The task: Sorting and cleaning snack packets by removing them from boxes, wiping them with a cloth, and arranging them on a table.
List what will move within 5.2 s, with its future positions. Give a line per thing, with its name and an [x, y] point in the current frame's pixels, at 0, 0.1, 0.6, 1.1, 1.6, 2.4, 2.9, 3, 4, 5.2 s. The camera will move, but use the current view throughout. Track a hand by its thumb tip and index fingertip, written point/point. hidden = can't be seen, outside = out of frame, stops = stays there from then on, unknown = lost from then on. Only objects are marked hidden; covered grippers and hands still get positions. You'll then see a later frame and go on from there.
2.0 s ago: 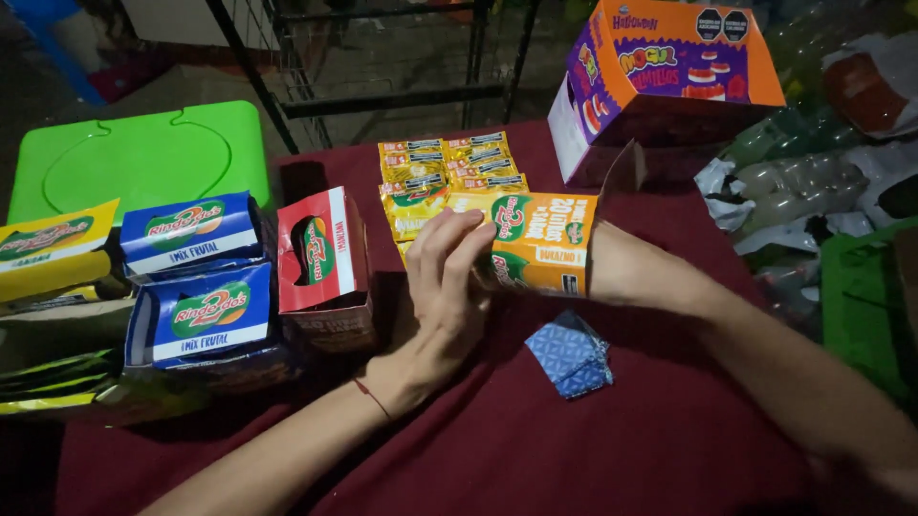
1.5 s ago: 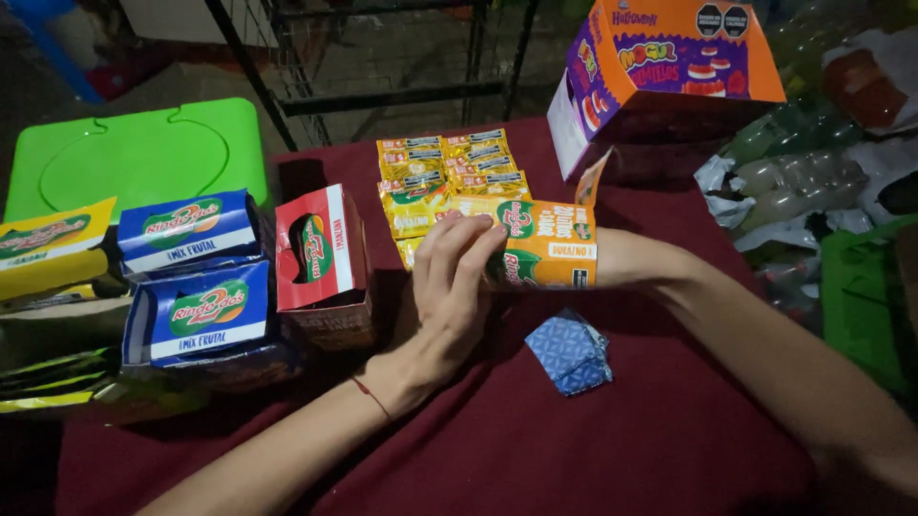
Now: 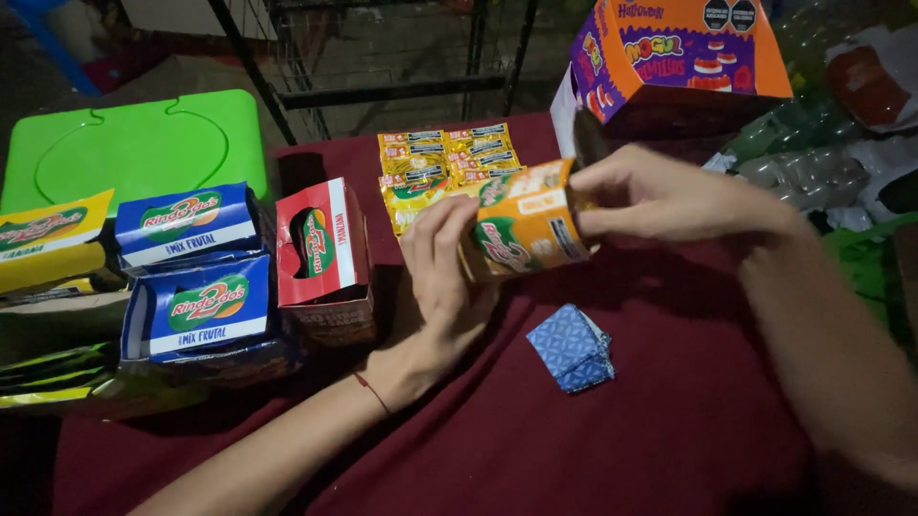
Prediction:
orange Rinde 2 carton: [524, 222] [519, 222] [596, 332] [597, 343] [580, 286] [527, 228] [529, 239] [527, 237] [475, 192] [473, 187]
yellow drink-mix packet: hidden [575, 174] [481, 151] [408, 222] [399, 229] [399, 229] [399, 229] [399, 229] hidden hidden
left hand: [507, 257]/[470, 203] [488, 277]/[461, 201] [546, 365]/[545, 277] [550, 390]/[553, 290] [536, 342]/[521, 250] [487, 263]/[481, 220] [490, 246]/[489, 220] [482, 240]/[489, 220] [469, 257]/[410, 193] [467, 253]/[404, 186]
right hand: [569, 231]/[576, 244] [604, 199]/[563, 168] [510, 163]/[487, 140] [470, 273]/[435, 235] [550, 116]/[538, 101] [504, 281]/[491, 248] [504, 278]/[482, 258] [505, 278]/[480, 251] [649, 72]/[642, 32] [576, 157]/[536, 133]

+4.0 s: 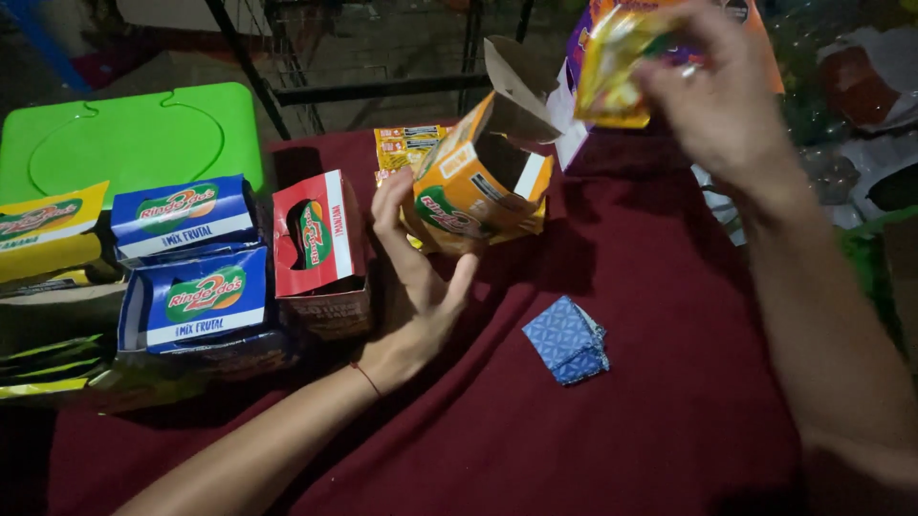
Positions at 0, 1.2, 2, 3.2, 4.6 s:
orange Rinde 2 carton: [473, 183] [472, 179] [504, 220] [507, 234] [464, 188]
left hand: [468, 248]/[409, 184] [466, 245]/[403, 177] [480, 253]/[441, 175] [476, 216]/[461, 199] [460, 249]/[401, 178]
right hand: [646, 65]/[639, 24] [573, 151]/[533, 127] [496, 242]/[485, 198] [502, 265]/[485, 250] [644, 116]/[655, 76]

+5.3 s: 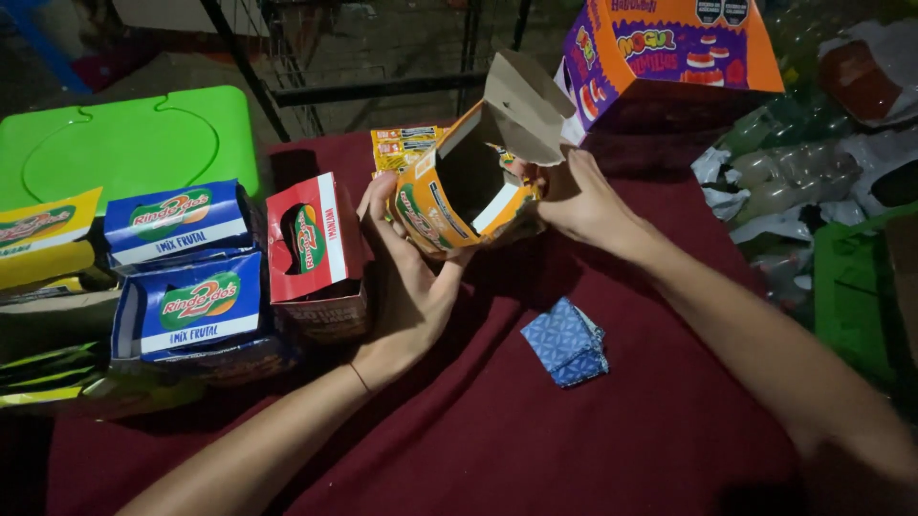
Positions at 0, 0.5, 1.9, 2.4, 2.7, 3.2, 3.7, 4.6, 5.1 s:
orange Rinde 2 carton: [459, 189] [494, 220] [502, 230] [503, 205] [476, 195] [500, 227] [498, 224] [489, 232] [466, 215]
yellow drink-mix packet: [519, 171] hidden [496, 171] stops
left hand: [471, 238]/[393, 176] [473, 258]/[435, 188] [456, 211]/[454, 199] [438, 242]/[408, 170] [424, 210]/[407, 169] [435, 221]/[417, 165] [455, 235]/[420, 166] [444, 212]/[430, 168] [396, 223]/[423, 191]
right hand: [536, 203]/[518, 177] [562, 205]/[540, 197] [540, 226]/[524, 210] [558, 245]/[541, 228] [559, 257]/[541, 241] [569, 259]/[551, 243] [576, 265]/[557, 249] [560, 262]/[526, 235] [634, 146]/[614, 102]

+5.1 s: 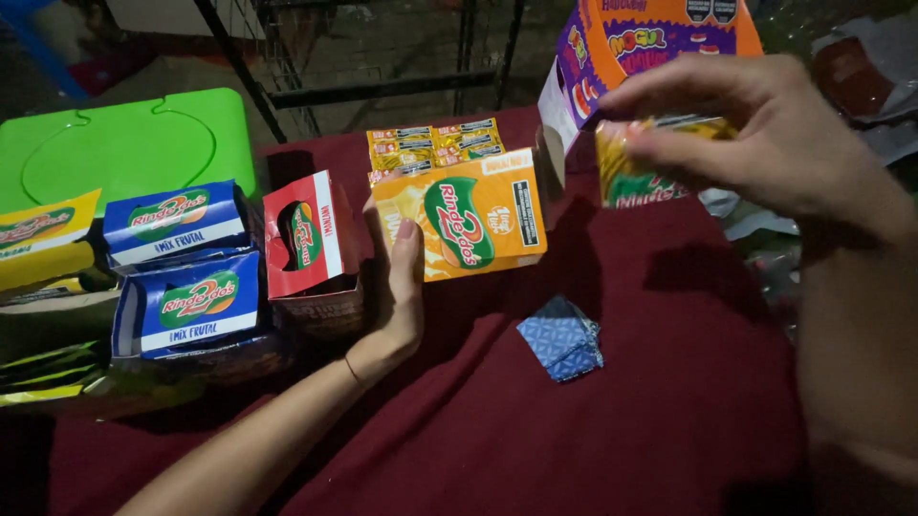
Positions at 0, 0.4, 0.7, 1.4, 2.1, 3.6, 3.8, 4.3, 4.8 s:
orange Rinde 2 carton: [462, 218] [503, 223] [605, 221] [631, 174] stops
blue patterned cloth: [561, 341] [561, 341] [561, 341] [561, 341] [561, 341] [553, 300] [554, 301] [554, 301] [573, 279]
yellow drink-mix packet: [653, 163] [628, 182] [667, 140] [724, 81] [461, 261] [544, 285] stops
left hand: [391, 227]/[419, 195] [461, 258]/[420, 194] [495, 264]/[452, 189] [488, 250]/[470, 203] [468, 233]/[460, 223] [440, 204]/[424, 165] [443, 203]/[424, 170] [457, 213]/[447, 172] [420, 189]/[407, 138]
right hand: [629, 150]/[608, 106] [609, 161]/[583, 143] [673, 168]/[667, 151] [733, 78]/[712, 35] [520, 254]/[510, 181] [560, 286]/[562, 277] [559, 288]/[561, 280] [559, 287]/[561, 277] [590, 261]/[569, 228]

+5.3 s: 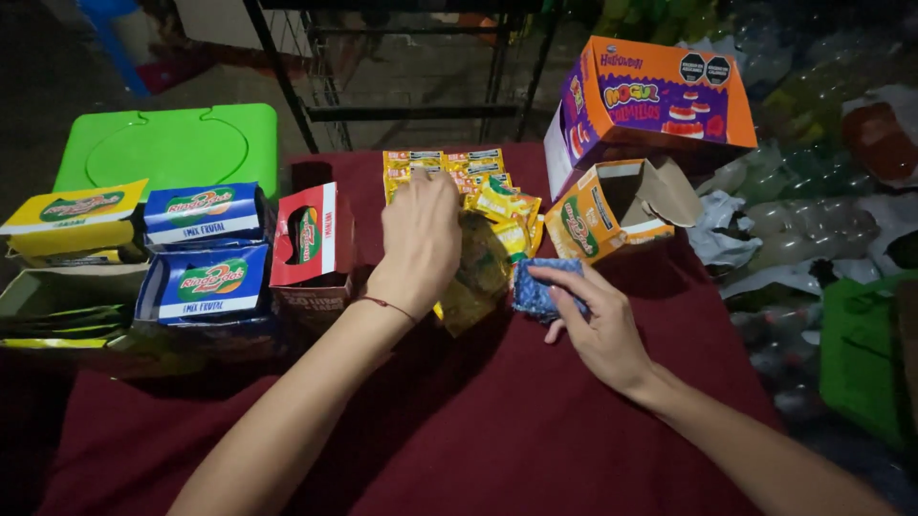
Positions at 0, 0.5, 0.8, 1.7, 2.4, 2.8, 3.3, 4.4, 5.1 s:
blue patterned cloth: [545, 288] [543, 285] [543, 284] [539, 193] [486, 203] [467, 204] [461, 200] [480, 183] [467, 197]
yellow drink-mix packet: [423, 193] [424, 194] [422, 198] [464, 225] [435, 181] [429, 175] [425, 173] [443, 136] [488, 167]
left hand: [434, 215]/[442, 208] [431, 216]/[445, 205] [430, 225]/[437, 189] [473, 145]/[435, 94] [476, 191]/[502, 181] [408, 158]/[461, 149] [380, 162]/[444, 145] [407, 150]/[475, 140] [408, 171]/[486, 173]
right hand: [558, 290]/[533, 272] [559, 291]/[532, 271] [556, 293]/[532, 272] [499, 215]/[498, 186] [472, 239]/[456, 218] [500, 225]/[456, 195] [479, 253]/[434, 226] [487, 226]/[448, 190] [484, 241]/[440, 205]

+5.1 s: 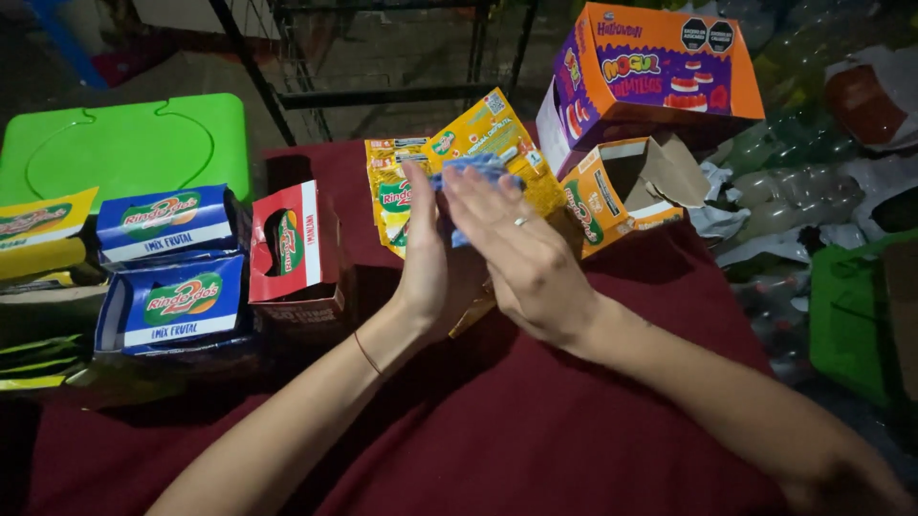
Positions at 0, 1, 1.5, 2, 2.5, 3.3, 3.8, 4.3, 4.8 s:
blue patterned cloth: [473, 189] [498, 155] [488, 189] [511, 165] [538, 139] [468, 200] [501, 155] [488, 170] [467, 199]
yellow drink-mix packet: [495, 155] [492, 217] [471, 175] [476, 175] [473, 172] [434, 158] [438, 163] [434, 144] [465, 158]
left hand: [406, 163]/[488, 160] [410, 165]/[518, 168] [403, 148]/[481, 133] [484, 179]/[462, 159] [416, 164]/[437, 175] [389, 143]/[426, 165] [397, 158]/[426, 182] [395, 141]/[424, 178] [440, 146]/[452, 195]
right hand: [492, 235]/[443, 199] [529, 211]/[479, 152] [465, 247]/[474, 172] [520, 193]/[513, 160] [546, 149]/[568, 139] [490, 265]/[457, 242] [524, 214]/[488, 182] [505, 232]/[470, 200] [471, 263]/[438, 241]

